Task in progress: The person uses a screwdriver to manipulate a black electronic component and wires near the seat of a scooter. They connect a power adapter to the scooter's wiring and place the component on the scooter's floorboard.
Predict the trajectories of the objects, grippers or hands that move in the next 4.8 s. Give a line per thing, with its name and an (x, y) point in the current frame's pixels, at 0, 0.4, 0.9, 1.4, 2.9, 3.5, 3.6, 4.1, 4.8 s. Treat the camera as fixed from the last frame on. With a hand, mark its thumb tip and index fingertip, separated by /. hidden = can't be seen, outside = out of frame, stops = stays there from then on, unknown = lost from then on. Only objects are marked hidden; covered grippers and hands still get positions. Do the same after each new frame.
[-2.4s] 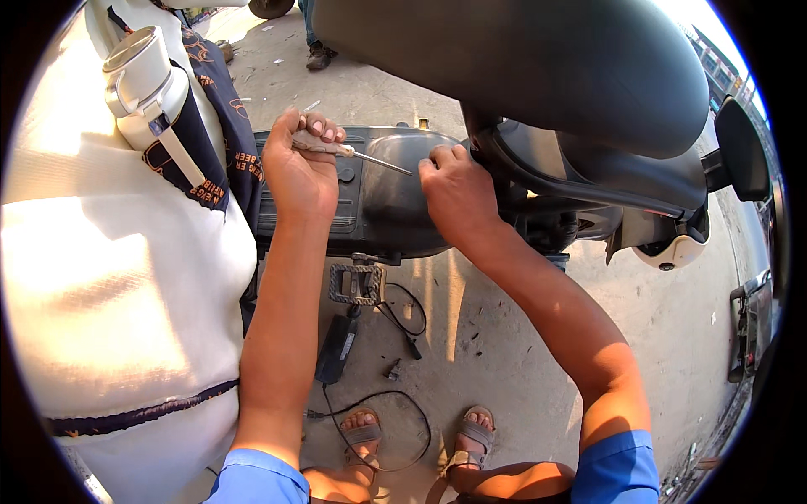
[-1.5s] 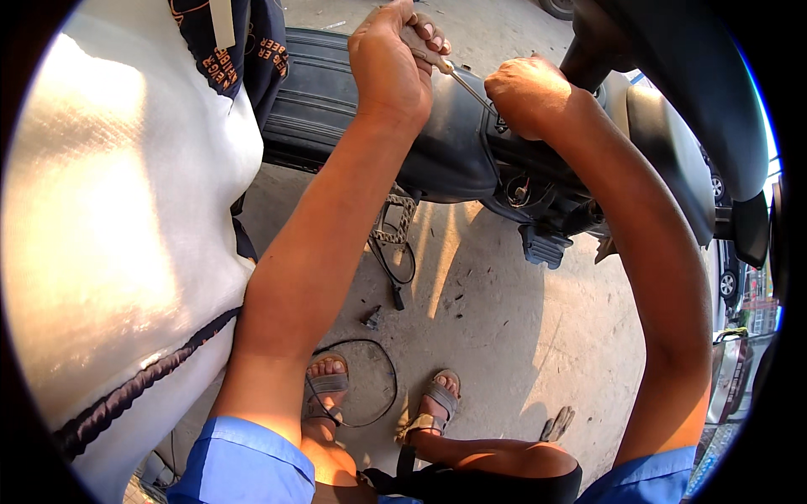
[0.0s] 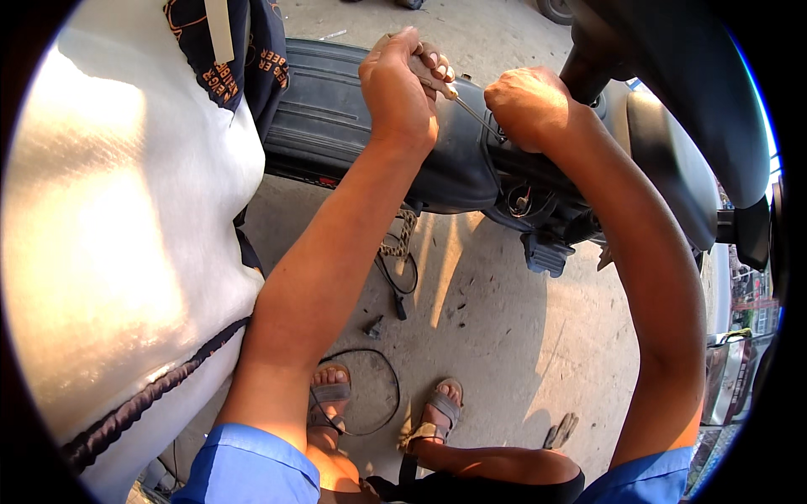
screwdriver with pale handle: (453, 94) (472, 90) (474, 92) (478, 92) (480, 90) (480, 88) (481, 88) (482, 99) (478, 95)
left hand: (408, 34)/(415, 51) (438, 19)/(451, 33) (440, 18)/(451, 41) (445, 22)/(457, 42) (446, 26)/(464, 46) (452, 26)/(464, 42) (451, 27)/(465, 43) (454, 31)/(453, 53) (451, 28)/(451, 49)

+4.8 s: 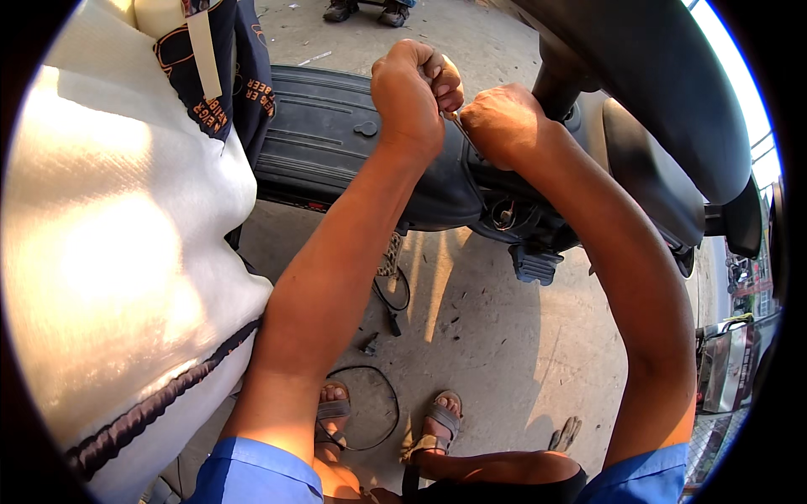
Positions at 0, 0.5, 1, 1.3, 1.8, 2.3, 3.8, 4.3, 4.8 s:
left hand: (423, 53)/(424, 73) (423, 47)/(440, 67) (428, 47)/(427, 70) (424, 53)/(431, 71) (422, 52)/(433, 69) (422, 55)/(432, 71) (423, 57)/(428, 74) stops

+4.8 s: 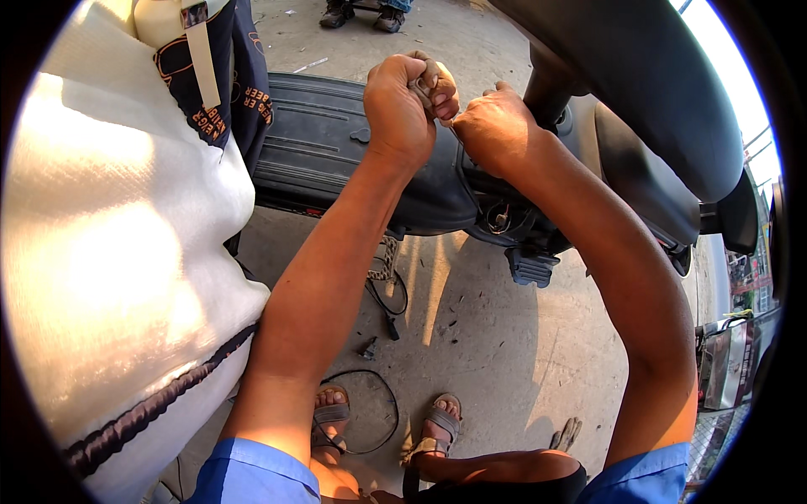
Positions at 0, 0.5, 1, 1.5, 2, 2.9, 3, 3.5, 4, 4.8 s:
screwdriver with pale handle: (449, 122) (447, 122) (447, 123) (441, 122) (441, 120) (443, 122) (441, 122) (427, 102) (431, 103) (436, 101)
left hand: (416, 64)/(420, 83) (415, 65)/(419, 84) (413, 66)/(418, 85) (414, 67)/(423, 85) (421, 63)/(433, 78) (421, 63)/(430, 82) (419, 63)/(429, 82) (404, 43)/(413, 58) (405, 49)/(419, 64) (413, 46)/(429, 61)
right hand: (482, 145)/(476, 144) (483, 144)/(475, 143) (481, 142)/(478, 143) (484, 141)/(480, 144) (490, 152)/(495, 155) (492, 157)/(498, 160) (490, 156)/(497, 158) (499, 164)/(504, 160) (509, 172)/(505, 148) (510, 175)/(503, 149)

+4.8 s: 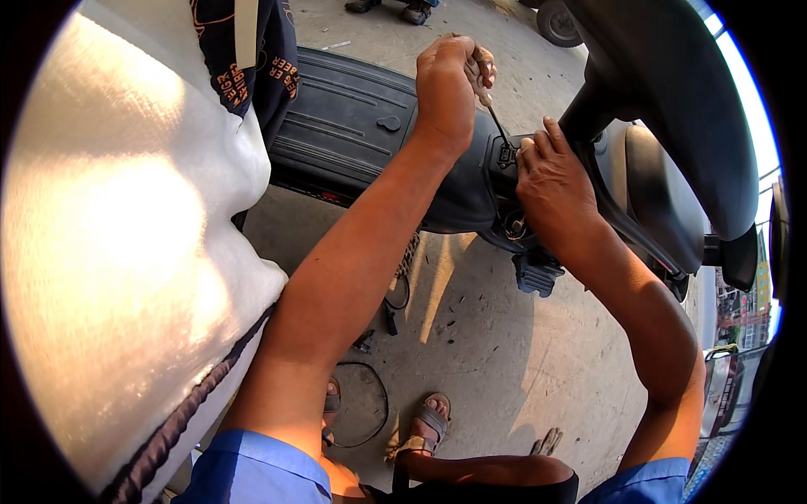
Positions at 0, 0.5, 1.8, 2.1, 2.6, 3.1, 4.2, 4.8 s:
screwdriver with pale handle: (487, 101) (494, 102) (474, 288) (450, 334) (482, 391) stops
left hand: (463, 41)/(477, 59) (480, 42)/(487, 59) (515, 235)/(507, 260) (472, 294)/(472, 305) (477, 238)/(474, 220) (486, 248)/(483, 220) (475, 261)/(477, 231) (498, 246)/(501, 223)
right hand: (534, 183)/(530, 157) (530, 183)/(528, 156) (462, 332)/(457, 311) (446, 342)/(438, 335) (485, 270)/(480, 265) (492, 232)/(483, 241) (508, 213)/(501, 218) (524, 213)/(518, 212)

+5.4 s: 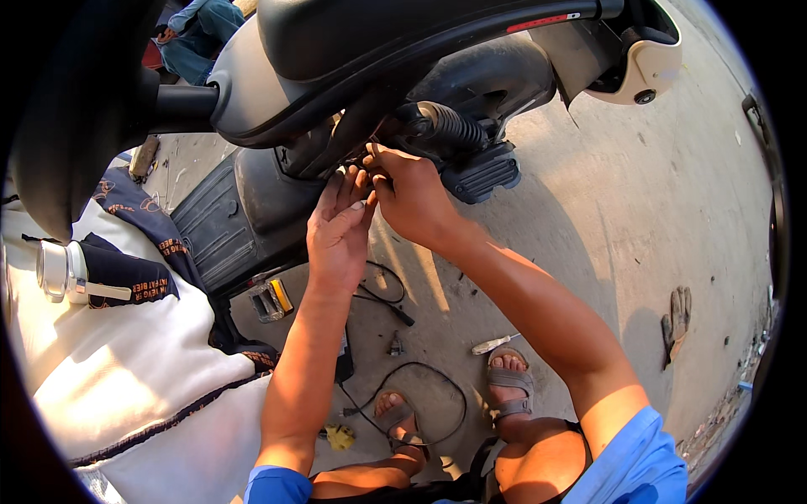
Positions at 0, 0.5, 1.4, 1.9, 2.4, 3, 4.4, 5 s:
left hand: (356, 205)/(348, 168) (349, 231)/(342, 188) (343, 258)/(348, 233) (359, 260)/(365, 246) (360, 268)/(365, 257) (359, 276)/(366, 267) (342, 290)/(350, 281) (324, 341)/(328, 333)
right hand: (381, 176)/(371, 156) (378, 203)/(381, 165) (341, 203)/(332, 179) (344, 206)/(331, 169) (354, 218)/(343, 168) (349, 208)/(361, 183) (361, 196)/(366, 187) (411, 262)/(426, 267)

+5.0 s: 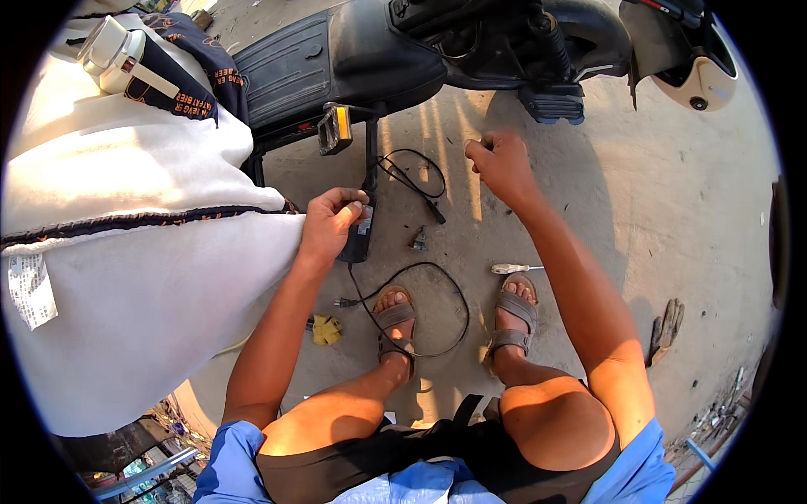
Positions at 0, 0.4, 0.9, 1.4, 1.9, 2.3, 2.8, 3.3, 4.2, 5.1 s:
black charger plug with cable: (435, 212) (438, 212) (475, 161) (594, 61) (416, 11) (387, 32) (344, 22) (351, 18) (408, 7) (406, 6)
left hand: (360, 203)/(366, 197) (360, 190)/(365, 183) (371, 198)/(377, 194) (421, 158)/(428, 144) (426, 76)/(402, 17) (391, 57)/(378, 26) (335, 33)/(330, 21) (344, 28)/(342, 21) (388, 10)/(394, 6) (393, 7)/(396, 0)
right hand: (473, 151)/(481, 163) (445, 234)/(438, 225) (468, 166)/(475, 163) (568, 45)/(582, 59) (401, 13)/(409, 33) (382, 39)/(384, 54) (380, 14)/(370, 14) (400, 6)/(401, 8) (428, 5)/outside (434, 22)/outside

